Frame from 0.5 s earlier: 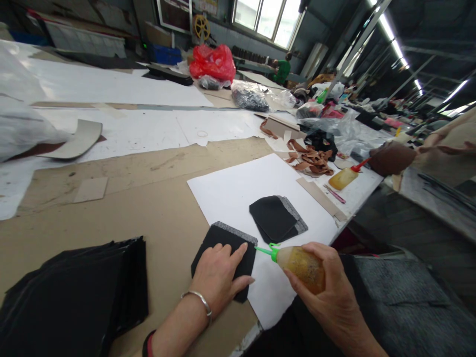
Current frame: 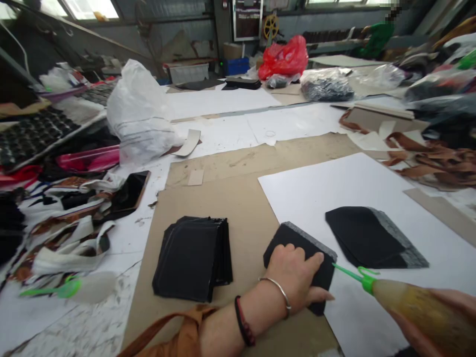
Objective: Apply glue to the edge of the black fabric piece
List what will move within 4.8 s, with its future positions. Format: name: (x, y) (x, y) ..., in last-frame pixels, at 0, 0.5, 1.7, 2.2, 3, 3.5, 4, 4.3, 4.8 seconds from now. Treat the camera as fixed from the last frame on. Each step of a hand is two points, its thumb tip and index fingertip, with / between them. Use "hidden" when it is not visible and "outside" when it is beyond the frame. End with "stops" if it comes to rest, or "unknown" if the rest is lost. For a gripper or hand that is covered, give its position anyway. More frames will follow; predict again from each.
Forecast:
left hand: (344, 303)/(319, 259) (333, 299)/(320, 257) (328, 294)/(319, 257) (328, 294)/(319, 257) (327, 293)/(319, 256) (328, 293)/(319, 256) (328, 294)/(319, 257) (323, 288)/(317, 256) (327, 292)/(319, 255)

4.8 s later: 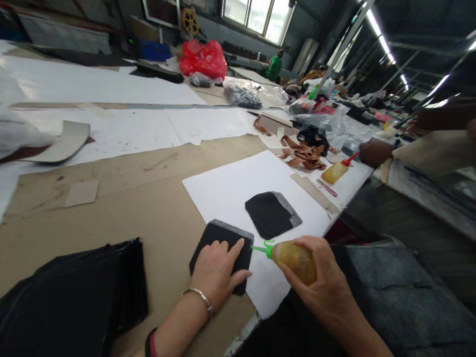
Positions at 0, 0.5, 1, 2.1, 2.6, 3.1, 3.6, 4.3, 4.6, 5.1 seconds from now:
glue bottle with green nozzle: (294, 261) (293, 262) (294, 262) (296, 289) (297, 274) (292, 281) (294, 297) (299, 306) (293, 262) (291, 271)
left hand: (248, 270)/(242, 241) (248, 271)/(241, 242) (248, 271)/(242, 242) (247, 289)/(242, 244) (245, 289)/(242, 245) unknown
right hand: (285, 258)/(293, 243) (286, 258)/(294, 243) (285, 260)/(294, 244) (288, 287)/(295, 268) (289, 271)/(298, 255) (286, 279)/(293, 262) (287, 294)/(293, 276) (288, 300)/(298, 276) (285, 261)/(297, 243) (282, 268)/(291, 251)

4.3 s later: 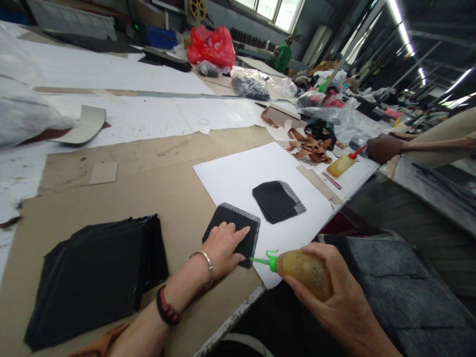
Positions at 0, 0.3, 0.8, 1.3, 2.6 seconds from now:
glue bottle with green nozzle: (303, 273) (299, 239) (297, 245) (298, 270) (296, 244)
right hand: (293, 269)/(303, 249) (291, 238)/(303, 223) (288, 244)/(298, 229) (290, 267)/(296, 249) (288, 245)/(299, 228)

